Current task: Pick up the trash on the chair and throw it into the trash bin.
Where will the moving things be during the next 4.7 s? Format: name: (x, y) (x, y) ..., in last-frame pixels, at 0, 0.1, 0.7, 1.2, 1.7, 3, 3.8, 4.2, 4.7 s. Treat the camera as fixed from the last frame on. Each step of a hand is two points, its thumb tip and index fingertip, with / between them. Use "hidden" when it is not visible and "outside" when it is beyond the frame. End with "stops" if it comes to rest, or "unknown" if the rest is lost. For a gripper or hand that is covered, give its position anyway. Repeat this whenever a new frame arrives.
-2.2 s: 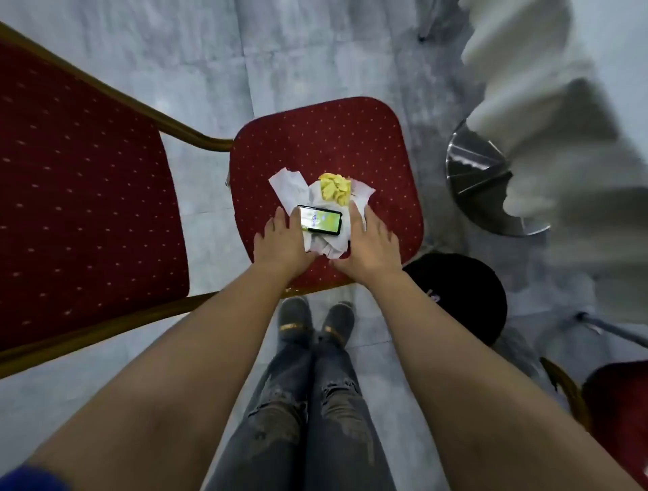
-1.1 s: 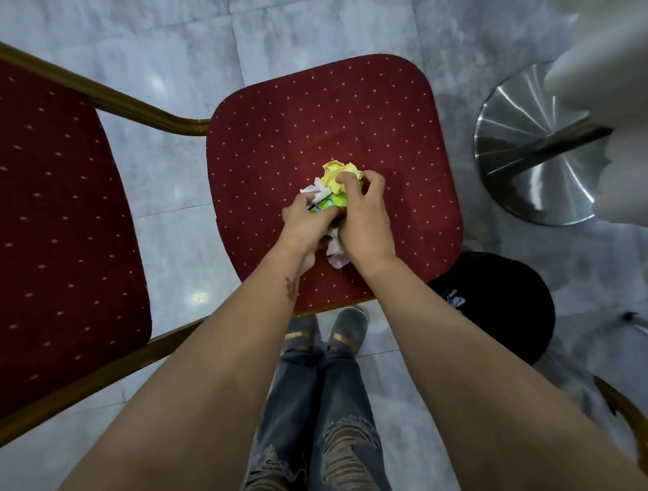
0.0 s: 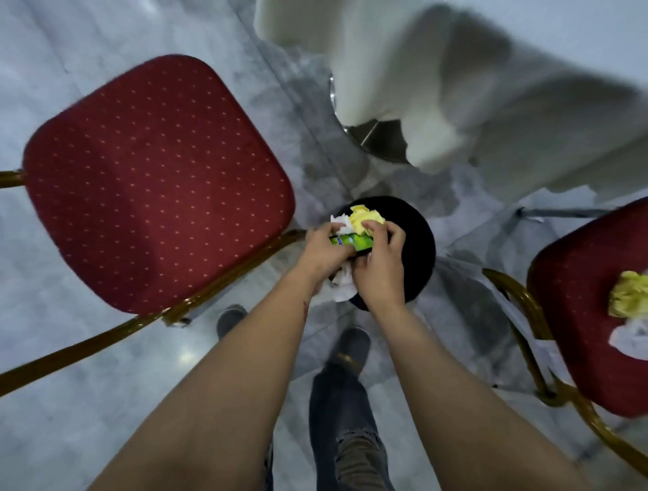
green packet with white tissue and yellow paper: (353, 239) (365, 250) (374, 255) (369, 250) (369, 250) (369, 250) hidden hidden hidden
crumpled white tissue and yellow paper: (632, 312) (632, 312) (632, 312) (632, 312) (632, 312) (575, 295) (380, 257) (377, 251) (362, 251)
left hand: (354, 248)/(344, 227) (373, 262)/(359, 240) (381, 271)/(368, 244) (499, 300)/(477, 263) (641, 338)/(624, 281) (632, 308)/(629, 295) (398, 256)/(380, 247) (386, 255)/(362, 242) (356, 339)/(318, 287)
right hand: (363, 260)/(364, 225) (380, 272)/(381, 240) (399, 274)/(405, 248) (517, 311)/(552, 290) (640, 333)/outside (624, 317)/(628, 286) (406, 272)/(404, 244) (400, 276)/(408, 251) (384, 343)/(402, 284)

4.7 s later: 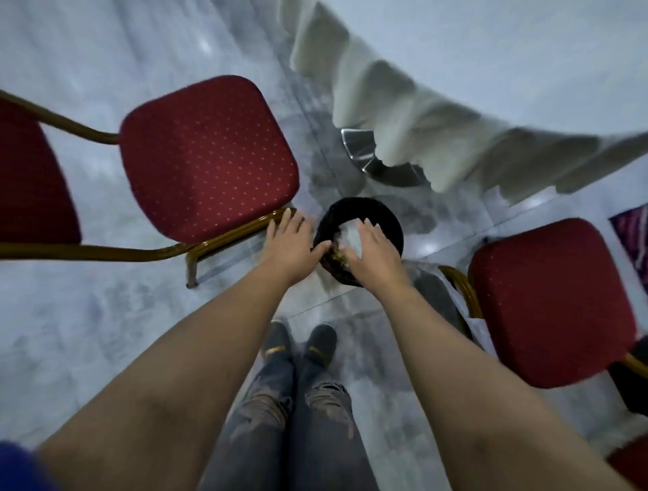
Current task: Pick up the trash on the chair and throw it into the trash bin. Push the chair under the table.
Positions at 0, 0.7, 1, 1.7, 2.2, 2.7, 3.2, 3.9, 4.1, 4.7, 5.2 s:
red chair with gold frame: (192, 162) (192, 162) (192, 162) (206, 166) (219, 162) (247, 129) (281, 116) (316, 95) (322, 81) (310, 134) (310, 134)
left hand: (322, 236)/(305, 210) outside outside outside outside outside outside outside outside outside (314, 137)/(338, 120)
right hand: (339, 244)/(357, 218) outside outside outside outside outside outside outside outside outside (370, 258)/(426, 252)

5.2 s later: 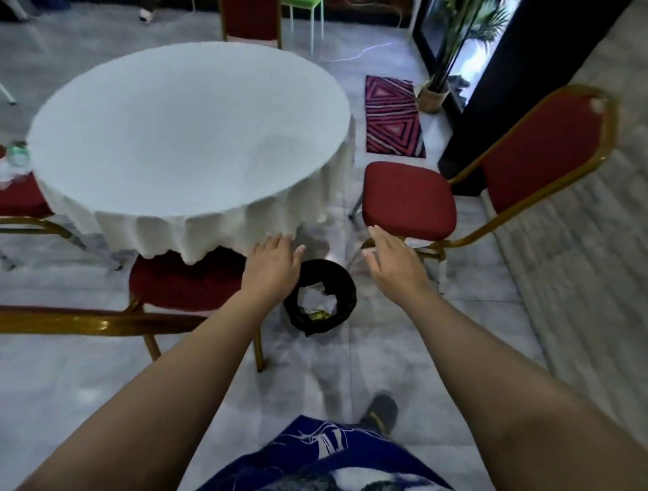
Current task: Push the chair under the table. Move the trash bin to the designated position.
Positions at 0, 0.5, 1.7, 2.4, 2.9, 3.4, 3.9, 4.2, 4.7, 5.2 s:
red chair with gold frame: (430, 202) (430, 202) (419, 207) (406, 205) (378, 197) (355, 187) (341, 184) (337, 182) (343, 187) (343, 187)
left hand: (308, 243)/(296, 234) (515, 206)/(499, 190) (622, 126)/(599, 112) (602, 123)/(583, 106) (547, 109)/(531, 91) (499, 99)/(486, 79) (470, 91)/(457, 70) (464, 87)/(450, 67) (458, 92)/(439, 83) (403, 191)/(380, 201)
right hand: (374, 249)/(380, 226) (555, 222)/(562, 211) (602, 88)/(599, 79) (574, 85)/(564, 77) (521, 73)/(512, 65) (477, 63)/(468, 57) (448, 55)/(439, 49) (442, 50)/(432, 48) (439, 63)/(429, 58) (406, 157)/(390, 153)

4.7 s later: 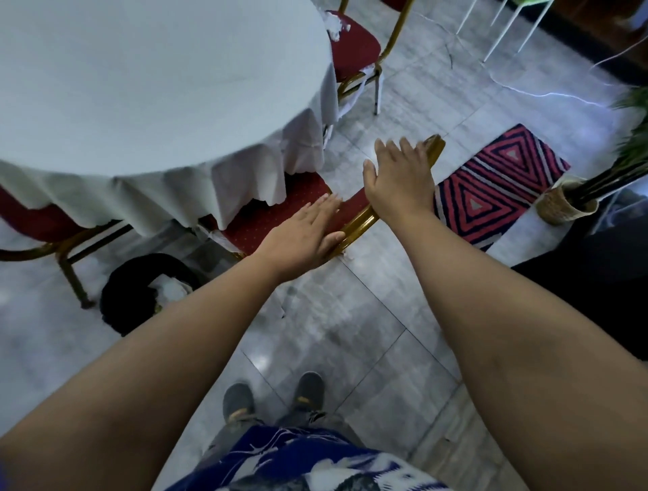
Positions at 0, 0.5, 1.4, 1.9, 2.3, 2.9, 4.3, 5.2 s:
black lined trash bin: (149, 292) (149, 292) (149, 294) (148, 294) (143, 324) (293, 387) (506, 135) outside
left hand: (342, 229)/(338, 191) (123, 289)/(110, 273) (109, 299)/(96, 311) (90, 286)/(96, 301) (65, 300)/(81, 317) (259, 320)/(263, 338) (478, 85)/(493, 103) outside
right hand: (369, 162)/(382, 143) (173, 251)/(188, 228) (169, 286)/(188, 268) (183, 284)/(199, 279) (199, 324)/(222, 318) (366, 423)/(373, 428) (548, 141)/(552, 141) outside/(533, 1)

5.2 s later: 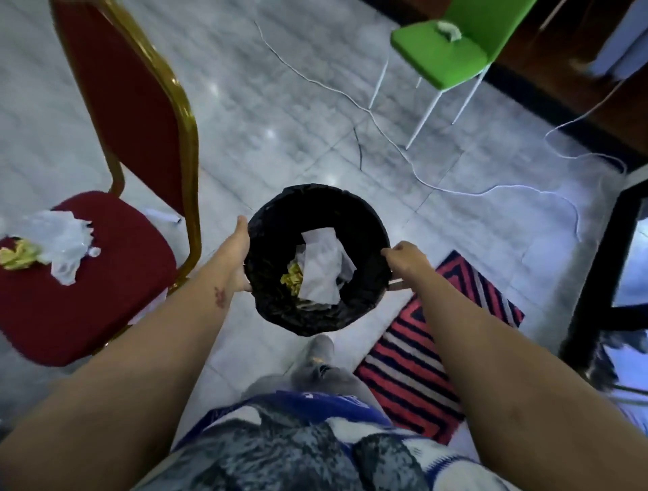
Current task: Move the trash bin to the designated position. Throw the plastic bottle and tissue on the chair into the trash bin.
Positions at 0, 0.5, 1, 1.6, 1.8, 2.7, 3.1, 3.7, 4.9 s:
black lined trash bin: (317, 259) (300, 110) (217, 17) outside outside outside outside outside outside
left hand: (245, 213)/(272, 238) (233, 65)/(251, 99) outside/(183, 15) outside outside outside outside outside outside
right hand: (385, 254)/(385, 261) (347, 92)/(349, 100) outside/(257, 2) outside outside outside outside outside outside

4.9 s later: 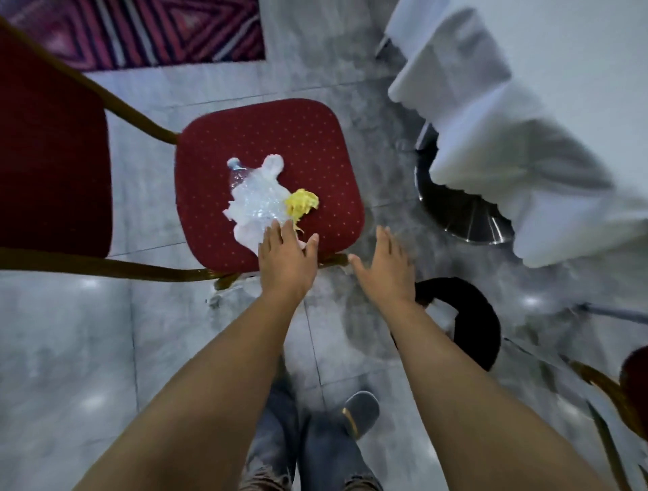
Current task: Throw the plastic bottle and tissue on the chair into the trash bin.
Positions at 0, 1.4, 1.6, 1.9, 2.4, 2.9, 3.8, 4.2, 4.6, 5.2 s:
clear bottle with tissue and yellow paper: (263, 205) (276, 200) (310, 203) (400, 259) (445, 321) (443, 328) stops
left hand: (309, 232)/(281, 215) (275, 195)/(262, 199) (316, 206)/(303, 205) (411, 270)/(395, 262) (463, 323)/(456, 324) (463, 319)/(443, 308) outside outside outside outside
right hand: (347, 251)/(381, 221) (270, 228)/(294, 185) (307, 235)/(338, 194) (393, 293)/(430, 257) (444, 346)/(478, 320) (470, 351)/(499, 332) outside outside outside outside

